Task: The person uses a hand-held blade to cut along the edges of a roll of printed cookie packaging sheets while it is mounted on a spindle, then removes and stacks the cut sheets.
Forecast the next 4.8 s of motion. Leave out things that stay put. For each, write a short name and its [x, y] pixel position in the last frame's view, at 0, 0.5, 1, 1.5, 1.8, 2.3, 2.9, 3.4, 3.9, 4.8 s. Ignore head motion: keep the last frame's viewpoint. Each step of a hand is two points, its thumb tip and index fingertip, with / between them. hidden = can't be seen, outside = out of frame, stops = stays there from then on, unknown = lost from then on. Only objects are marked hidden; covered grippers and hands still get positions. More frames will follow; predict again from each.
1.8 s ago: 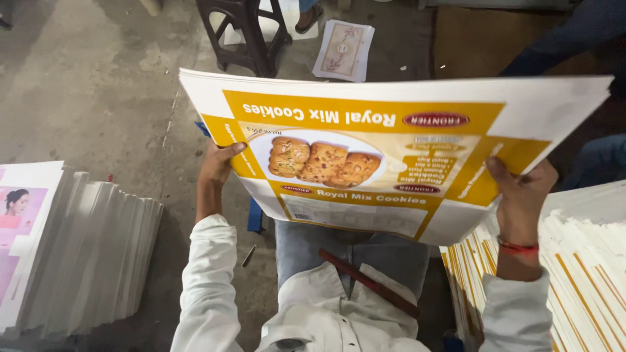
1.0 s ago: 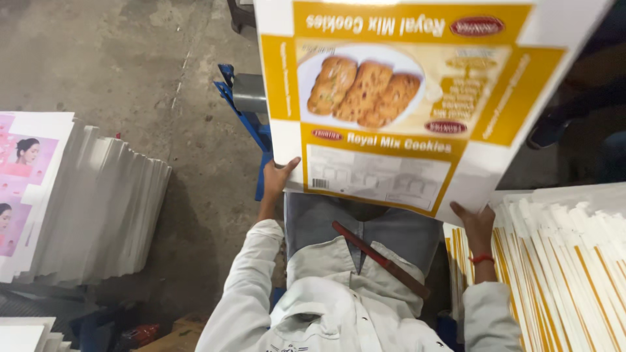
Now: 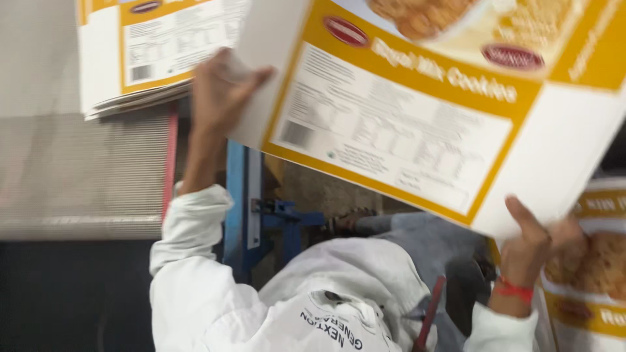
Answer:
stack of cut cookie packaging sheets: [445, 64] [134, 72] [167, 64] hidden hidden hidden hidden hidden hidden hidden
long red blade with wooden handle: [430, 313] [423, 313] [415, 313] [407, 313] [407, 314] [443, 348] [458, 330] [541, 339] [473, 215] [439, 187]
roll of printed cookie packaging: [587, 269] [587, 269] [587, 269] [587, 269] outside outside outside outside outside outside
left hand: [268, 73]/[251, 65] [7, 112]/outside [58, 121]/[21, 128] unknown
right hand: [503, 202]/[531, 185] [254, 63]/[270, 59] [325, 132]/[331, 126] [418, 307]/[433, 308] [441, 318]/[446, 315] [484, 349]/[478, 347] [505, 334]/[496, 332] [611, 345]/[599, 340] [515, 217]/[531, 211] [483, 205]/[485, 199]

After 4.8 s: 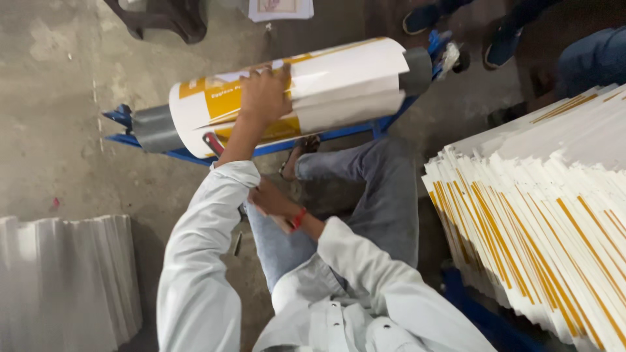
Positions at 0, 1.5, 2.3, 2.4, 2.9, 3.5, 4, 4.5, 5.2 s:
long red blade with wooden handle: [249, 186] [257, 164] [254, 179] [220, 179] [389, 104] [333, 129] [377, 106] [384, 111] [340, 135]
roll of printed cookie packaging: [289, 98] [282, 86] [274, 86] [273, 89] [280, 98] [285, 99] [280, 106] [276, 102] [285, 99]
left hand: [287, 96]/[279, 62] [298, 105]/[270, 66] [292, 110]/[263, 72] [289, 109]/[264, 72] [283, 95]/[264, 69] [273, 80]/[262, 75] [276, 108]/[262, 78] [264, 80]/[257, 69] [271, 97]/[264, 71]
right hand: [265, 174]/[260, 170] [277, 151]/[251, 146] [255, 167]/[254, 157] [250, 180]/[247, 176] [386, 96]/[381, 104] [337, 125]/[337, 137] [369, 98]/[365, 106] [379, 98]/[378, 107] [343, 119]/[343, 130]

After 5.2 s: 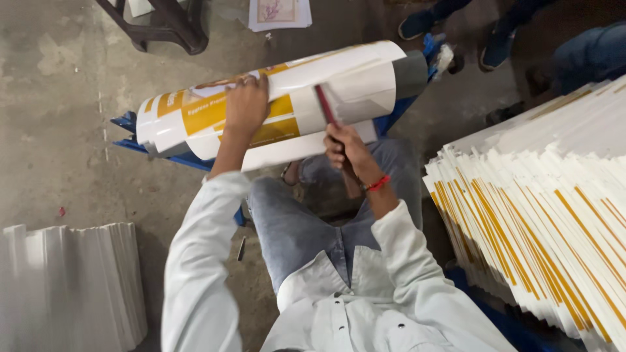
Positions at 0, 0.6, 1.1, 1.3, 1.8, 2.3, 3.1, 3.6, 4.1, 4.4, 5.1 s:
long red blade with wooden handle: [336, 139] [341, 151] [253, 168] [249, 193] [344, 135] [362, 122] [272, 161] [320, 173] [339, 165] [347, 142] [306, 150]
roll of printed cookie packaging: [284, 106] [269, 106] [271, 111] [276, 110] [274, 111] [284, 110] [278, 101] [279, 105] [281, 115] [281, 110] [277, 111]
left hand: [268, 103]/[261, 78] [247, 117]/[249, 95] [250, 114]/[253, 97] [257, 114]/[260, 102] [258, 91]/[259, 80] [259, 91]/[262, 87] [264, 109]/[265, 100] [263, 109]/[265, 98] [264, 111]/[264, 94] [264, 88]/[266, 86] [262, 107]/[261, 102]
right hand: [339, 123]/[338, 134] [340, 134]/[337, 144] [255, 156]/[245, 160] [241, 173]/[235, 174] [344, 123]/[342, 133] [359, 104]/[355, 109] [274, 150]/[273, 157] [316, 172]/[319, 181] [334, 145]/[334, 154] [342, 129]/[343, 138] [314, 135]/[307, 145]

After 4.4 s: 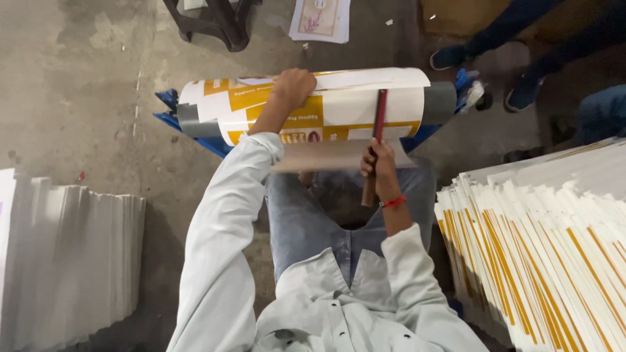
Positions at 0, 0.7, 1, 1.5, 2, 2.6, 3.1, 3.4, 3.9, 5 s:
long red blade with wooden handle: [375, 147] [330, 148] [261, 142] [363, 155] [292, 161] [372, 150] [342, 145] [296, 161] [367, 269] [367, 269]
roll of printed cookie packaging: [315, 108] [313, 105] [328, 108] [317, 104] [319, 101] [318, 103] [318, 100] [322, 100] [322, 104] [379, 106]
left hand: [304, 83]/[306, 82] [300, 100]/[300, 95] [315, 101]/[317, 97] [307, 96]/[309, 87] [306, 93]/[306, 85] [305, 95]/[308, 85] [306, 90]/[305, 86] [306, 94]/[308, 89] [305, 105]/[309, 86] [267, 165]/[258, 155]
right hand: [373, 134]/[372, 142] [341, 137]/[333, 145] [272, 151]/[272, 163] [374, 142]/[370, 150] [297, 145]/[295, 142] [372, 134]/[367, 145] [345, 138]/[337, 138] [284, 150]/[282, 154] [386, 221]/[381, 220] [450, 192]/[446, 177]

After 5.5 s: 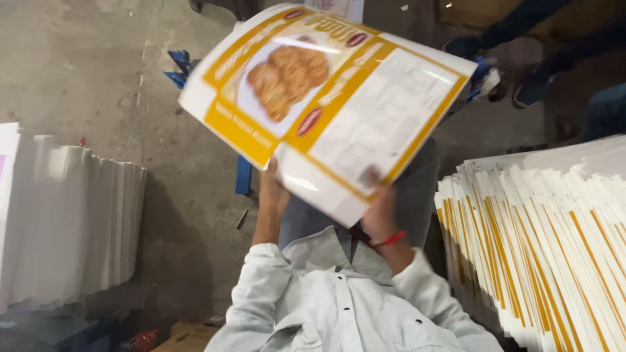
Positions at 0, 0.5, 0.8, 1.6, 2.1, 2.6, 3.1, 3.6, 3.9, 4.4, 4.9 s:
stack of cut cookie packaging sheets: [328, 108] [298, 142] [293, 147] [269, 66] [333, 120] [350, 120] [402, 103] [388, 109] [371, 110] [383, 128] [391, 142]
left hand: [264, 158]/[274, 143] [214, 189]/[230, 186] [219, 186]/[235, 180] [240, 159]/[244, 145] [347, 161]/[352, 155] [350, 199]/[347, 192] [370, 110]/[338, 70] [284, 65]/[284, 58] [230, 115]/[234, 104] [238, 112]/[231, 92] [136, 39]/[160, 32]
right hand: [370, 185]/[366, 179] [388, 157]/[393, 156] [369, 121]/[358, 128] unknown

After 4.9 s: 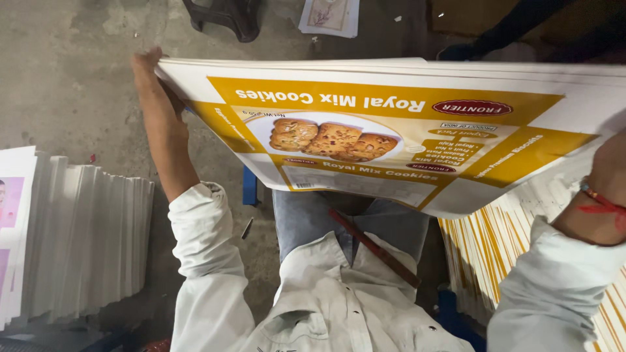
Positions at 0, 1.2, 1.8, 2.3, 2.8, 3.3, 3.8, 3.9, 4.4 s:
long red blade with wooden handle: [374, 247] [374, 247] [374, 247] [374, 247] [374, 247] [374, 247] [374, 247] [374, 247] [351, 296]
stack of cut cookie packaging sheets: [377, 142] [351, 104] [356, 117] [236, 176] outside outside outside outside hidden
left hand: [136, 53]/[159, 46] [280, 172]/[270, 166] [282, 190]/[278, 180] [108, 317]/[86, 309] outside outside unknown
right hand: [574, 101]/[601, 89] [431, 185]/[437, 179] [443, 181]/[449, 170] [359, 198]/[358, 180] [73, 292]/[42, 239] outside [184, 330]/[183, 325] [256, 292]/[260, 285] [351, 304]/[353, 291]

